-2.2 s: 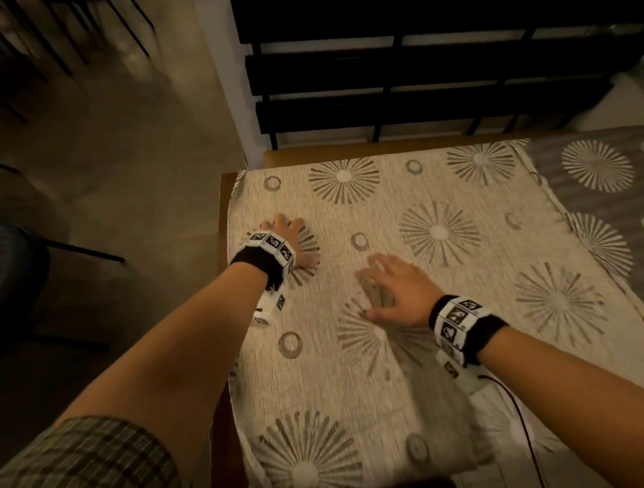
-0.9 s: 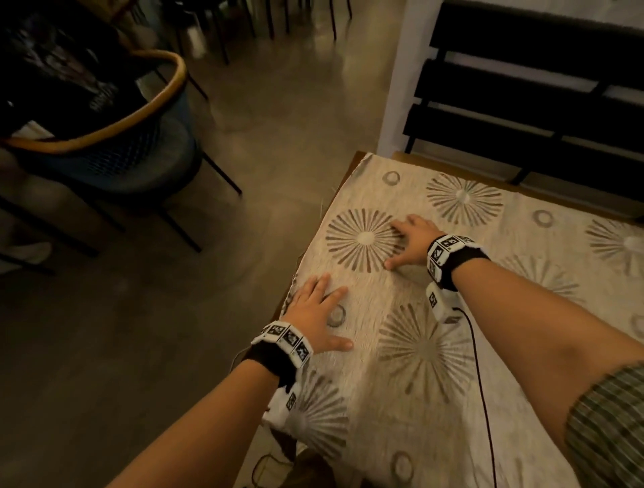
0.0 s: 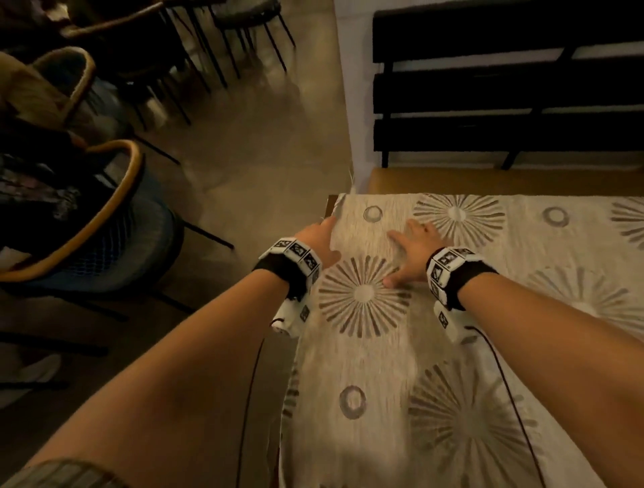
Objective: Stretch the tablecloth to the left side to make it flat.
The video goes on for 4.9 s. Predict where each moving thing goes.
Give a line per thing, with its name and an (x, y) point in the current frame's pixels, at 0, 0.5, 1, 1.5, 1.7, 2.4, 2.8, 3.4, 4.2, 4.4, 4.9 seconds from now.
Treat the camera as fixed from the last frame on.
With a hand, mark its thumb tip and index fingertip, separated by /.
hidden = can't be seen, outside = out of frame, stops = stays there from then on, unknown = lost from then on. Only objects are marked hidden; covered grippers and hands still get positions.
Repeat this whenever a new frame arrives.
beige sunburst-patterned tablecloth: (478, 337) (490, 279) (496, 283) (499, 284) (501, 285) (508, 306) (529, 346) (552, 400) (531, 405) (532, 396) (520, 398)
left hand: (340, 253)/(332, 220) (367, 190)/(345, 201) (332, 164)/(328, 171) (354, 220)/(353, 194) (335, 200)/(340, 175) (354, 285)/(348, 252) (364, 336)/(358, 295) (327, 467)/(293, 425) outside outside (300, 482)/(290, 433)
right hand: (383, 284)/(390, 230) (385, 281)/(388, 228) (385, 282)/(388, 228) (385, 282)/(388, 228) (385, 282)/(388, 228) (367, 295)/(375, 239) (377, 325)/(389, 276) (355, 431)/(357, 377) (348, 466)/(325, 417) (349, 467)/(325, 416) (329, 469)/(296, 426)

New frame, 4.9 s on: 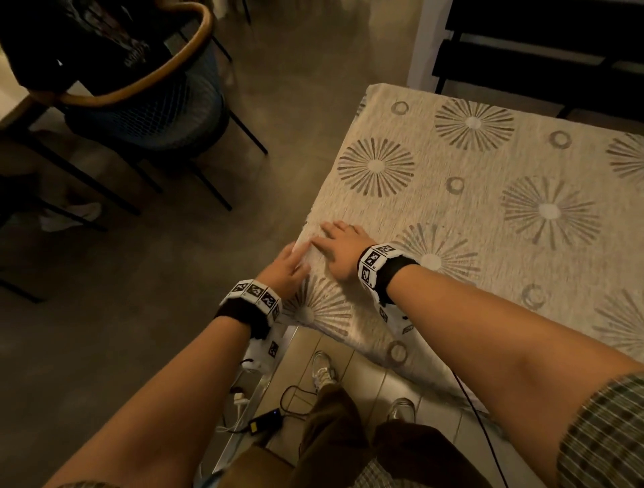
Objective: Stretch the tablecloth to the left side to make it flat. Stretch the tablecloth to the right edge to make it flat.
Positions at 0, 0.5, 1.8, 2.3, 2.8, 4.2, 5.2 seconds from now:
beige sunburst-patterned tablecloth: (488, 241) (496, 239) outside outside outside outside outside
left hand: (308, 264)/(306, 238) (310, 245)/(305, 230) outside outside outside outside outside
right hand: (330, 261)/(312, 233) (346, 237)/(340, 212) outside outside outside outside outside

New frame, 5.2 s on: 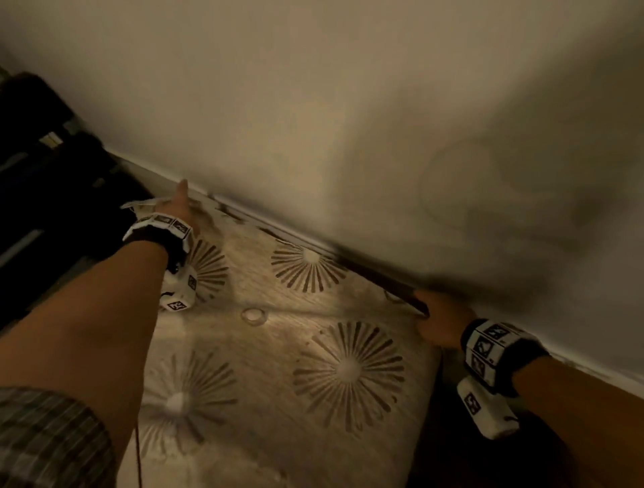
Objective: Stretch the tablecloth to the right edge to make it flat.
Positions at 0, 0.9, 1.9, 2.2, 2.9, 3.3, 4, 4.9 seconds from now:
beige sunburst-patterned tablecloth: (272, 357) outside (157, 466) (206, 438) (190, 470) outside (148, 484) (189, 305)
left hand: (191, 220)/(181, 180) (222, 406)/(188, 388) (378, 362)/(360, 321) (419, 399)/(396, 328) (422, 372)/(379, 314) (282, 420)/(236, 379) (173, 342)/(146, 309) (155, 217)/(159, 213)
right hand: (417, 327)/(408, 311) (347, 304)/(343, 291) (428, 324)/(431, 327) (454, 340)/(434, 318) (443, 319)/(427, 309) (352, 360)/(337, 315) (245, 254)/(243, 248) (237, 269)/(218, 243)

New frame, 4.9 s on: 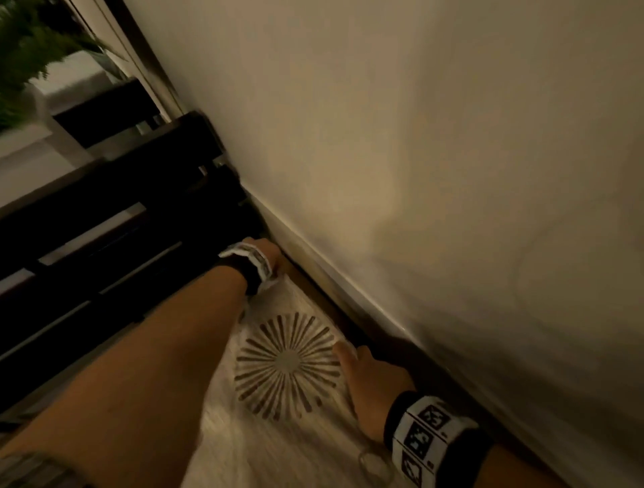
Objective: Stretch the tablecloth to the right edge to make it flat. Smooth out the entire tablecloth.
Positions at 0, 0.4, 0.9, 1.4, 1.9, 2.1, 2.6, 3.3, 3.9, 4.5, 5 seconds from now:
beige sunburst-patterned tablecloth: (282, 413) (229, 444) (221, 473) (273, 464) outside outside outside outside outside outside outside
left hand: (270, 278)/(274, 270) (256, 237)/(256, 232) (243, 219)/(243, 216) (304, 286)/(290, 275) (276, 333)/(254, 305) (209, 447)/(183, 402) outside outside outside unknown
right hand: (352, 392)/(333, 342) (341, 368)/(332, 318) (330, 287)/(332, 304) (325, 349)/(316, 316) (330, 369)/(329, 327) (302, 462)/(297, 401) outside outside outside outside outside

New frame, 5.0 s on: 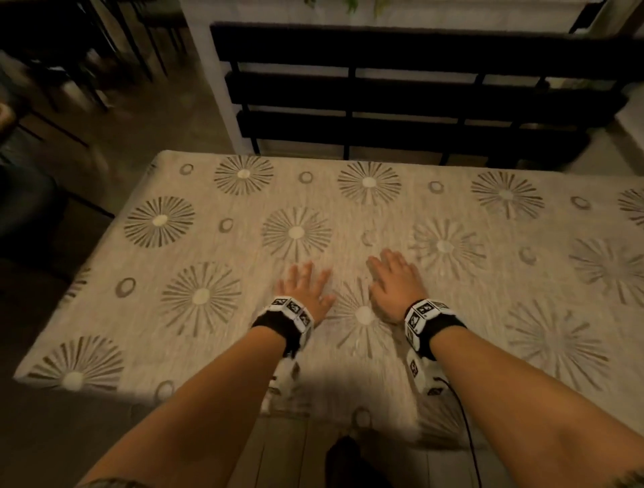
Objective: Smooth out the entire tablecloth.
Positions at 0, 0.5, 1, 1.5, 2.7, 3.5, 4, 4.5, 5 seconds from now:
beige sunburst-patterned tablecloth: (377, 257) (328, 250) (262, 251) (254, 248) (264, 255) (308, 252) (300, 262) (304, 263) (332, 266)
left hand: (337, 293)/(327, 266) (170, 285)/(160, 266) (168, 201)/(161, 184) (172, 200)/(168, 184) (169, 221)/(166, 199) (148, 296)/(138, 274) (102, 319)/(90, 297) (200, 306)/(198, 274) (227, 321)/(223, 282)
right hand: (374, 282)/(372, 256) (356, 261)/(367, 248) (251, 210)/(264, 189) (226, 216)/(250, 196) (240, 223)/(263, 202) (256, 281)/(274, 252) (283, 291)/(301, 263) (245, 295)/(261, 265) (424, 291)/(449, 276)

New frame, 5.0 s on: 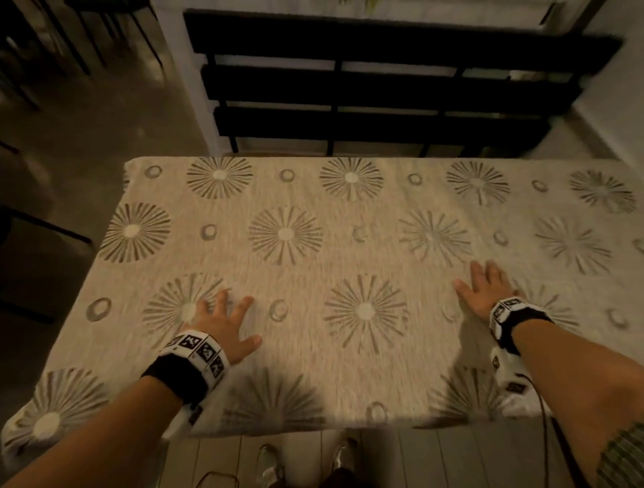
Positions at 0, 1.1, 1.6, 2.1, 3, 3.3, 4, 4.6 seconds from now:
beige sunburst-patterned tablecloth: (362, 267) (394, 230) (417, 238) (433, 248) (510, 231) (518, 234) (525, 247) (561, 251)
left hand: (264, 337)/(247, 296) (356, 206)/(345, 190) (354, 208)/(344, 190) unknown
right hand: (453, 282)/(470, 264) (400, 191)/(404, 177) (440, 183)/(443, 168) (547, 205)/(560, 195) (614, 187)/(625, 186) outside (630, 328)/(623, 301) outside

